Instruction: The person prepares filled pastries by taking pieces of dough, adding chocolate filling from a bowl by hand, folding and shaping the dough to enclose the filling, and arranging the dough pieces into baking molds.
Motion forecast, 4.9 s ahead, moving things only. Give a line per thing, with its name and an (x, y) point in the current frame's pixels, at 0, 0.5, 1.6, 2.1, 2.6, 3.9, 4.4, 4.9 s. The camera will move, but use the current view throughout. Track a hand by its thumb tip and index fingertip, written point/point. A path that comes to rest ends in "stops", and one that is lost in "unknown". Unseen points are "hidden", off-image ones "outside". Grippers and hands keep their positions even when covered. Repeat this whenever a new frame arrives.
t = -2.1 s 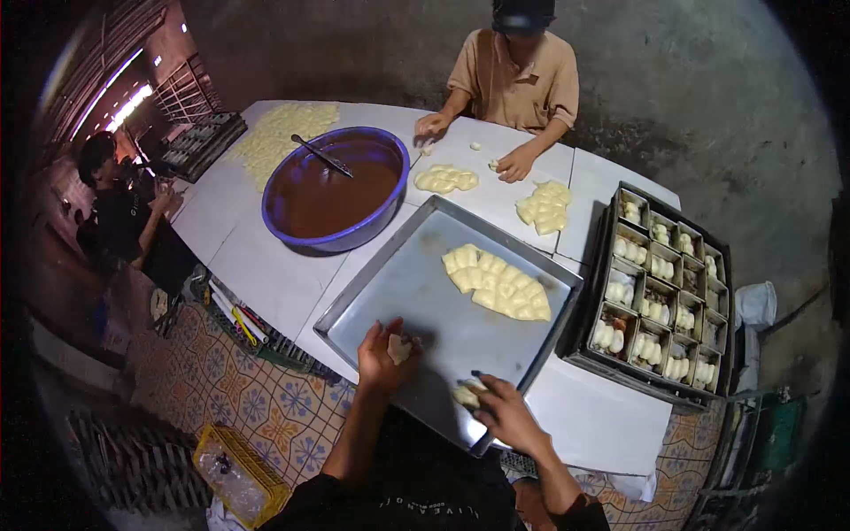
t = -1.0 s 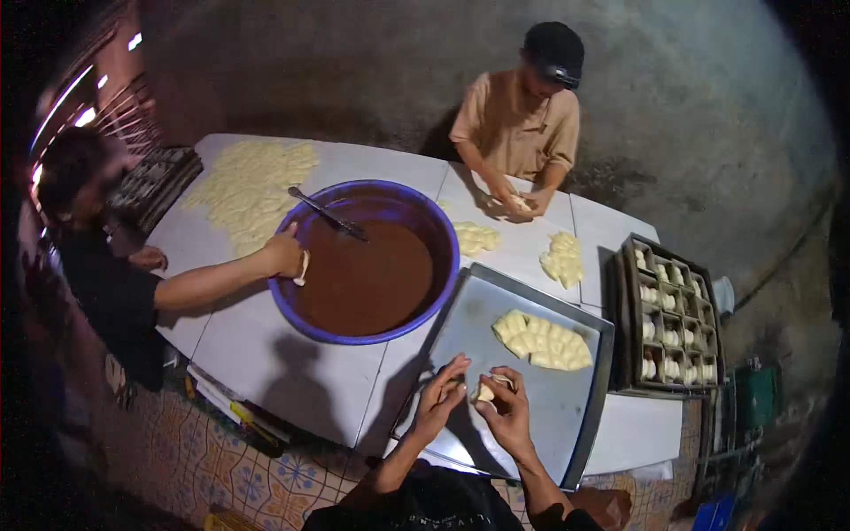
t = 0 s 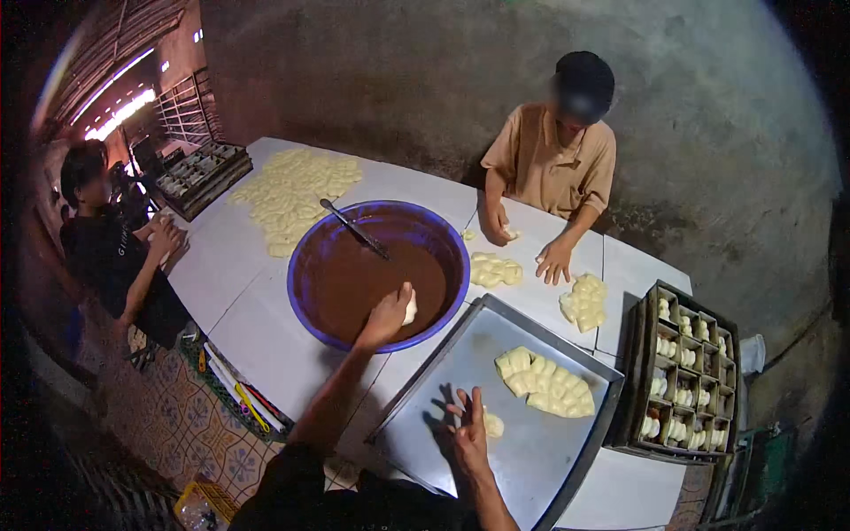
pale dough piece: (409, 308) (458, 400) (453, 466) (462, 439) stops
pale dough piece: (493, 425) (493, 425) (493, 425) (510, 424) (532, 423) (393, 293) (461, 400) (474, 439)
left hand: (406, 281)/(408, 298) (421, 347)/(461, 379) (450, 448)/(451, 442) (429, 420)/(430, 414) (509, 447)/(511, 401) (410, 282)/(408, 295) (434, 356)/(470, 385) (463, 435)/(465, 429)
right hand: (458, 428)/(478, 384) (471, 405)/(459, 399) (455, 456)/(458, 431) (481, 428)/(479, 409) (525, 427)/(531, 414) (491, 418)/(495, 391) (469, 411)/(464, 411) (478, 438)/(486, 428)

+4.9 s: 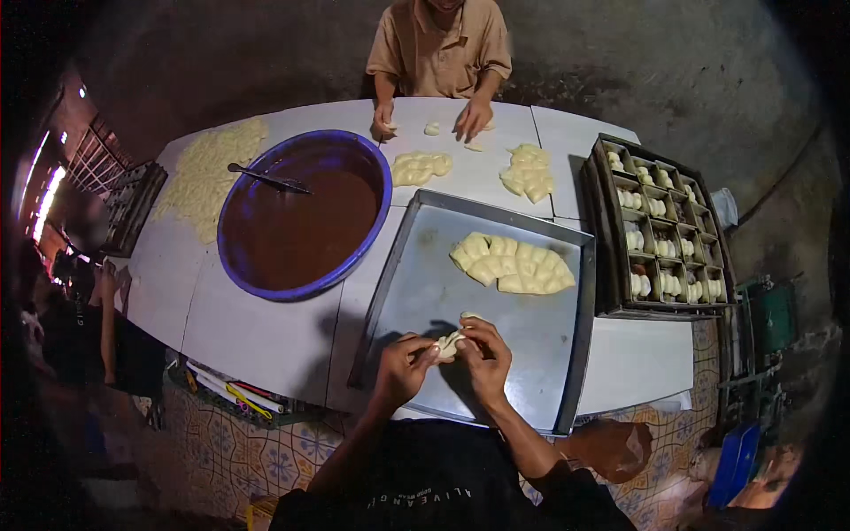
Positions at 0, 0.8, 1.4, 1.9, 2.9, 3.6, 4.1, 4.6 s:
pale dough piece: (448, 346) (444, 395) hidden hidden hidden hidden hidden hidden
pale dough piece: (470, 319) (470, 319) (461, 317) (453, 316) (391, 274) (451, 352) (447, 350) (444, 341)
left hand: (436, 346)/(437, 338) (438, 377)/(431, 338) (457, 332)/(456, 311) (457, 319)/(451, 314) (340, 238)/(390, 262) (441, 341)/(443, 347) (429, 357)/(423, 348) (382, 362)/(380, 364)
right hand: (454, 343)/(458, 329) (438, 378)/(425, 357) (475, 326)/(466, 309) (469, 307)/(460, 301) (449, 317)/(439, 296) (451, 348)/(446, 341) (446, 350)/(435, 332) (446, 336)/(440, 310)

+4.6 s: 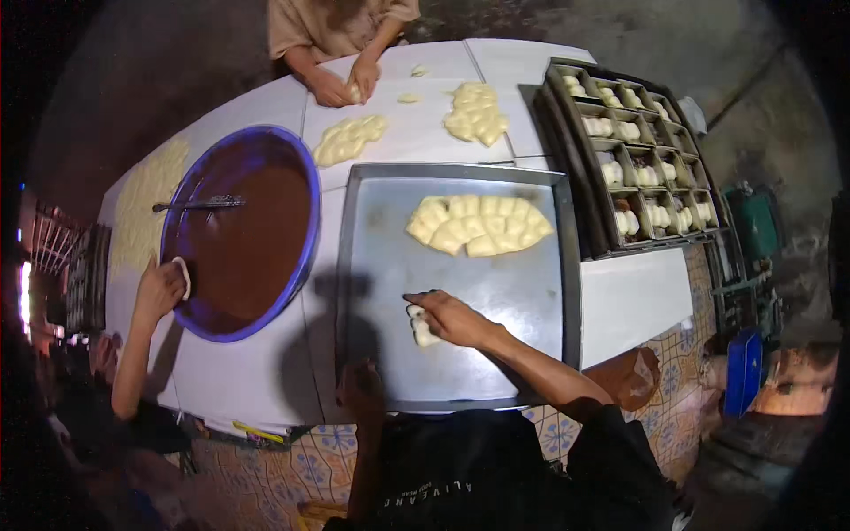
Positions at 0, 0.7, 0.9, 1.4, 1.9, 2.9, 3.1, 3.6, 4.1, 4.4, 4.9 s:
pale dough piece: (424, 328) (650, 173) (705, 153) hidden hidden hidden hidden hidden hidden hidden hidden
pale dough piece: hidden hidden hidden hidden hidden (487, 320) (449, 323) (445, 354) (312, 252) (296, 264) (402, 311)
left hand: (367, 365)/(366, 368) (393, 342)/(388, 339) (408, 333)/(400, 330) (421, 317)/(411, 315) (408, 294)/(400, 296) (453, 338)/(467, 324) (444, 325)/(455, 306) (435, 350)/(435, 341) (256, 245)/(311, 228) (275, 229)/(292, 255) (389, 314)/(392, 299)
right hand: (424, 322)/(409, 295) (633, 175)/(649, 156) (697, 150)/(716, 143) (677, 165)/(685, 165) (641, 157)/(646, 145) (514, 352)/(506, 339) (492, 346)/(486, 326) (446, 342)/(430, 321) (432, 341)/(423, 271) (411, 328)/(411, 282) (416, 326)/(413, 307)

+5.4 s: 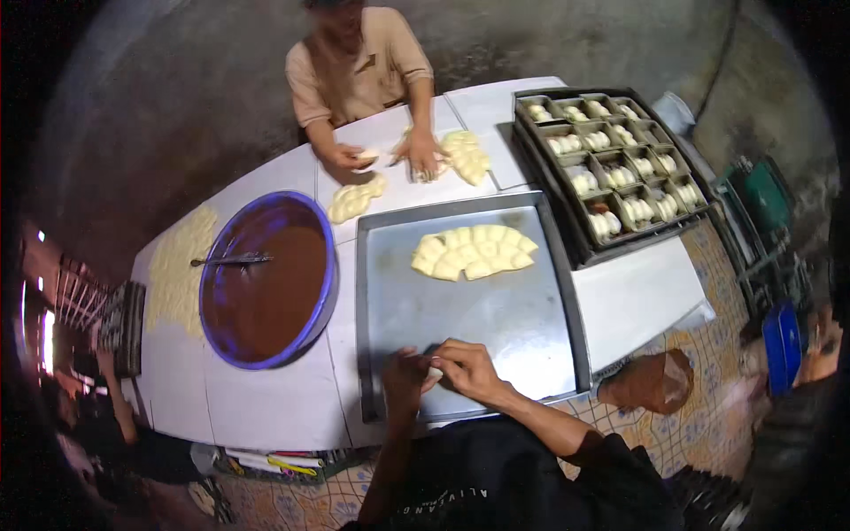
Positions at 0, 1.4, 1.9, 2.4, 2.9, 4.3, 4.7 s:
pale dough piece: (432, 377) (454, 338) stops
pale dough piece: hidden (599, 222) (457, 334) (444, 355) (352, 294) (434, 375) (448, 368)
left hand: (429, 363)/(425, 360) (423, 368)/(421, 355) (447, 335)/(454, 316) (435, 354)/(433, 347) (298, 293)/(342, 279) (426, 362)/(430, 364) (424, 372)/(417, 362)
right hand: (434, 366)/(427, 354) (607, 214)/(610, 213) (481, 343)/(477, 314) (439, 344)/(429, 326) (435, 355)/(419, 303) (434, 367)/(427, 356) (443, 370)/(429, 353)

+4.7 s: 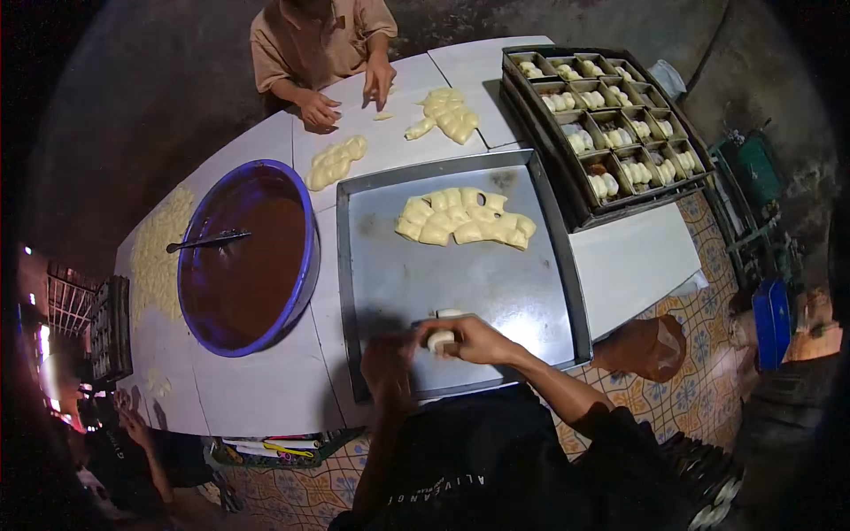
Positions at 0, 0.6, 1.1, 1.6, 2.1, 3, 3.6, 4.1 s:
pale dough piece: (441, 341) (446, 312) stops
pale dough piece: hidden (520, 228) (631, 220) (441, 337) (425, 343) (385, 312) (416, 326) (441, 337)
left hand: (417, 347)/(409, 336) (405, 328)/(404, 318) (417, 335)/(424, 327) (421, 319)/(433, 294) (394, 328)/(426, 314) (334, 295)/(392, 294) (427, 338)/(426, 333) (432, 363)/(408, 329)
right hand: (436, 344)/(421, 325) (523, 225)/(526, 204) (634, 223)/(633, 206) (446, 328)/(436, 312) (404, 357)/(390, 332) (409, 311)/(399, 312) (425, 328)/(418, 324) (446, 342)/(423, 320)

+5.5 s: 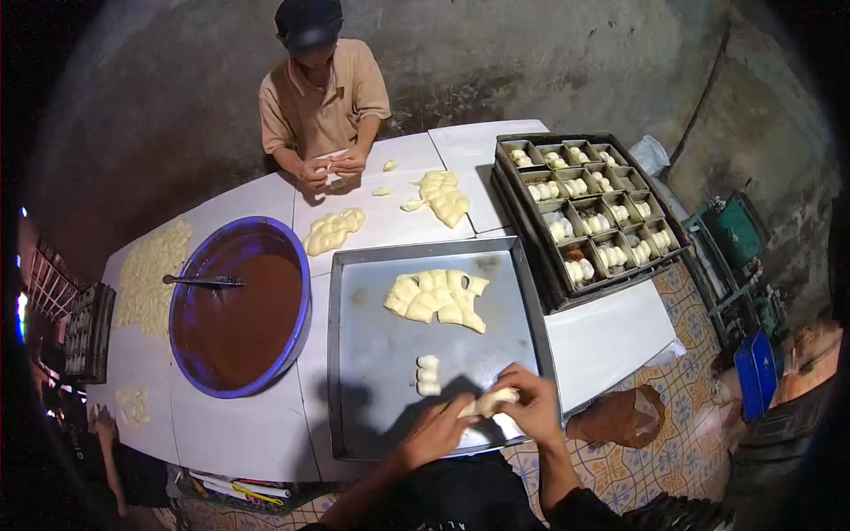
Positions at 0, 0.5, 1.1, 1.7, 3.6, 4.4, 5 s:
pale dough piece: (481, 406) (423, 412) (407, 397) hidden (454, 387) stops
small pale dough piece: (506, 396) (496, 366) (496, 366) (496, 366) (496, 366) (400, 402) hidden
left hand: (471, 418)/(471, 390) (409, 401)/(419, 366) (407, 398)/(410, 398) (235, 312)/(252, 325) (399, 402)/(401, 395) (400, 396)/(406, 394) (258, 293)/(273, 324)
right hand: (496, 406)/(493, 387) (427, 419)/(411, 395) (400, 398)/(385, 379) (398, 420)/(381, 349) (467, 385)/(463, 353) (397, 395)/(388, 377) (397, 389)/(395, 351)

